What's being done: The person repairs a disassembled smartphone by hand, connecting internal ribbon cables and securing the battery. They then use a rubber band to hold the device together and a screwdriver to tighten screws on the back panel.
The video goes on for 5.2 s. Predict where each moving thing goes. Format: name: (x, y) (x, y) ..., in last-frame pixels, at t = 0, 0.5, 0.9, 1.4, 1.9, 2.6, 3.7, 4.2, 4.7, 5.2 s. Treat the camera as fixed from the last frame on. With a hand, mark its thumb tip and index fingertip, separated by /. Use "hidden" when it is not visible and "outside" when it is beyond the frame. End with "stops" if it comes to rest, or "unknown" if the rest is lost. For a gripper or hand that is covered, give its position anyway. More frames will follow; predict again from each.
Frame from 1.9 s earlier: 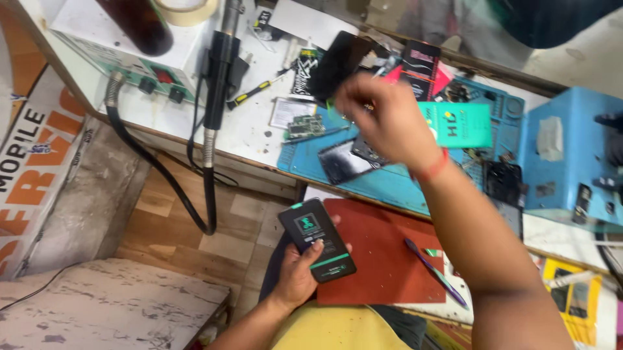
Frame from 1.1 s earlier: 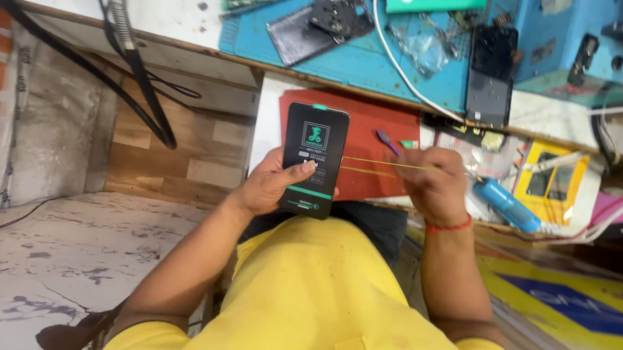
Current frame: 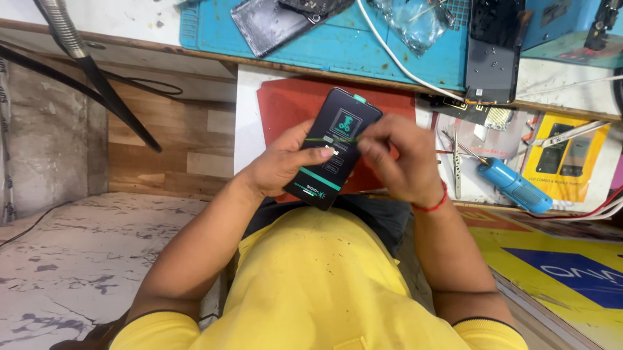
black smartphone with open back: (333, 148) (331, 146) (332, 147) (334, 146) (326, 142) (330, 142) (311, 116) (292, 110) (282, 126) (267, 123)
green rubber band: (336, 141) (353, 119) (352, 120) (354, 120) (333, 148) (340, 151) (326, 130) (298, 127) (286, 137) (275, 137)
left hand: (330, 151)/(343, 133) (326, 144)/(341, 116) (329, 145)/(346, 118) (328, 145)/(344, 115) (314, 132)/(323, 109) (319, 134)/(329, 109) (311, 128)/(344, 105) (263, 96)/(319, 88) (237, 100)/(304, 92) (248, 105)/(290, 95)
right hand: (365, 142)/(367, 139) (367, 148)/(380, 90) (360, 144)/(372, 91) (392, 135)/(394, 90) (368, 162)/(377, 142) (363, 153)/(364, 141) (343, 158)/(337, 137) (375, 136)/(379, 130) (364, 145)/(368, 139) (358, 143)/(361, 139)

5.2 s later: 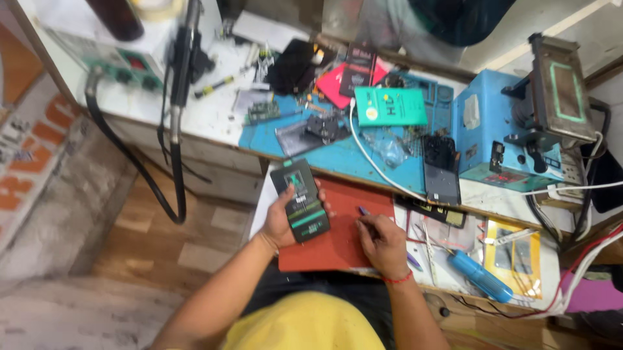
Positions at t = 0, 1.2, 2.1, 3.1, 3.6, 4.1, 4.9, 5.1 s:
black smartphone with open back: (301, 200) (313, 207) (303, 191) (304, 192) (311, 196) (317, 201) (315, 197) (315, 195)
green rubber band: (305, 210) (315, 218) (305, 200) (305, 202) (310, 208) (314, 211) (315, 207) (316, 205)
left hand: (292, 186)/(318, 185) (284, 180)/(331, 190) (284, 172)/(323, 180) (276, 164)/(325, 171) (287, 163)/(335, 176) (299, 164)/(344, 182) (287, 167)/(336, 185) (288, 165)/(336, 184)
right hand: (360, 226)/(362, 223) (354, 247)/(357, 245) (335, 248)/(338, 247) (339, 231)/(342, 226) (343, 200)/(336, 190) (343, 202)/(336, 191) (350, 246)/(362, 252) (346, 238)/(354, 244)

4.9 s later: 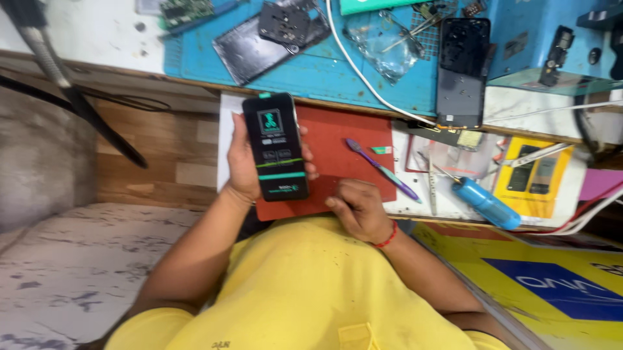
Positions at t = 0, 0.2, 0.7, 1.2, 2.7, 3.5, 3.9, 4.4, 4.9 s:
black smartphone with open back: (275, 148) (275, 145) (268, 145) (267, 146) (318, 143) (307, 134) (284, 154) (280, 155) (304, 131)
green rubber band: (278, 162) (278, 160) (271, 160) (271, 161) (318, 158) (312, 151) (304, 171) (287, 174) (305, 148)
blue electric screwdriver: (486, 203) (486, 203) (486, 203) (486, 203) (486, 203) (486, 203) (486, 203) (484, 185) (519, 212)
left hand: (229, 110)/(303, 126) (229, 108)/(303, 124) (222, 109)/(299, 114) (225, 116)/(294, 112) (291, 152)/(299, 130) (291, 151)/(301, 141) (275, 179)/(282, 139) (254, 137)/(311, 127) (301, 117)/(328, 112)
right hand: (329, 200)/(344, 206) (324, 190)/(333, 196) (318, 185)/(325, 190) (321, 179)/(339, 194) (339, 179)/(318, 160) (339, 172)/(326, 152) (330, 183)/(324, 160) (448, 199)/(468, 169) (498, 220)/(523, 201)

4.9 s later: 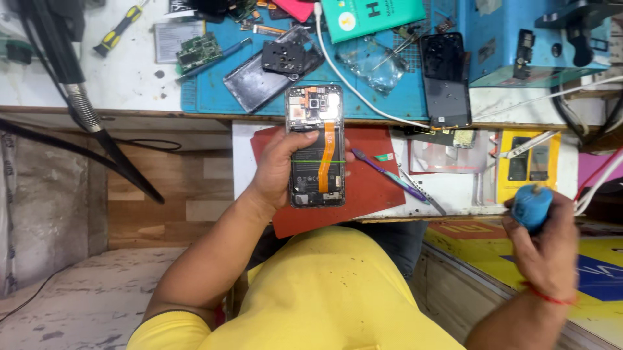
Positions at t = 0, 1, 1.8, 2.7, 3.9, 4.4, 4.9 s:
black smartphone with open back: (315, 146) (299, 153) (303, 160) (306, 163) (309, 166) (311, 167) (307, 159)
green rubber band: (317, 161) (307, 172) (310, 182) (310, 185) (314, 189) (314, 188) (311, 181)
blue electric screwdriver: (531, 208) (419, 157) (421, 144) (415, 168) (415, 183) (413, 184) (408, 203)
left hand: (312, 132)/(336, 126) (312, 145)/(312, 127) (317, 152)/(316, 127) (318, 156)/(320, 134) (323, 159)/(323, 138) (322, 158)/(324, 142) (316, 149)/(318, 131)
right hand: (511, 215)/(533, 195) (404, 164)/(407, 139) (409, 151)/(409, 122) (403, 176)/(402, 149) (406, 189)/(403, 166) (401, 190)/(397, 168) (397, 208)/(392, 182)

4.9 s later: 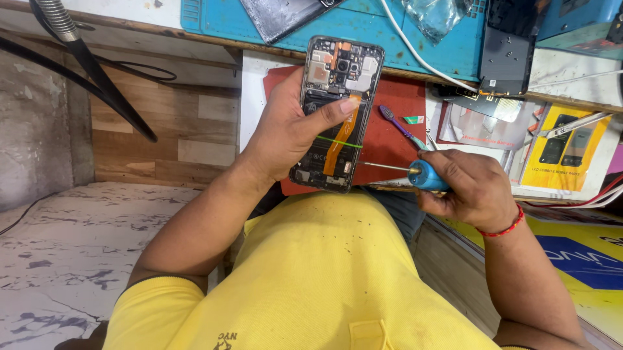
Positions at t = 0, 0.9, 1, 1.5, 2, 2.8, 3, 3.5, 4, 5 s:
black smartphone with open back: (336, 115) (336, 118) (337, 117) (340, 120) (340, 118) (338, 116) (335, 113) (299, 85) (288, 80) (310, 70)
green rubber band: (338, 141) (338, 145) (338, 145) (341, 147) (341, 146) (340, 144) (339, 140) (315, 108) (309, 103) (329, 89)
blue electric screwdriver: (428, 176) (424, 177) (425, 178) (424, 185) (423, 183) (417, 197) (418, 192) (403, 191) (397, 183) (401, 191)
left hand: (350, 103)/(352, 81) (350, 107)/(350, 87) (350, 108)/(350, 88) (354, 109)/(355, 88) (353, 108)/(353, 86) (351, 108)/(352, 87) (346, 103)/(346, 78) (280, 57)/(313, 41) (258, 55)/(292, 34) (269, 39)/(316, 14)
right hand: (423, 180)/(424, 152) (422, 184)/(421, 153) (421, 187)/(422, 155) (419, 192)/(418, 164) (418, 191)/(416, 163) (413, 203)/(410, 175) (416, 200)/(414, 170) (393, 196)/(402, 167) (385, 187)/(392, 163) (390, 196)/(399, 171)

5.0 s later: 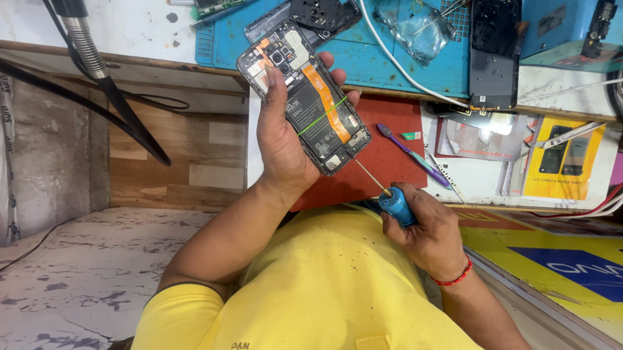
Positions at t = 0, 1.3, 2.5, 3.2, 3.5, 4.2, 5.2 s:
black smartphone with open back: (305, 99) (309, 102) (380, 139) (342, 144) (345, 147) (345, 149) (348, 155)
green rubber band: (322, 116) (328, 121) (404, 136) (340, 138) (343, 140) (344, 143) (345, 148)
blue electric screwdriver: (397, 207) (388, 214) (455, 160) (444, 163) (440, 159) (440, 163) (437, 177)
left hand: (267, 75)/(309, 52) (253, 88)/(312, 66) (261, 128)/(349, 129) (348, 164)/(346, 145) (350, 165)/(349, 149) (351, 171)/(349, 151) (349, 176)/(349, 159)
right hand: (387, 212)/(394, 188) (376, 220)/(383, 194) (453, 155)/(434, 135) (430, 165)/(441, 136) (426, 169)/(443, 133) (433, 169)/(445, 139) (432, 181)/(436, 153)

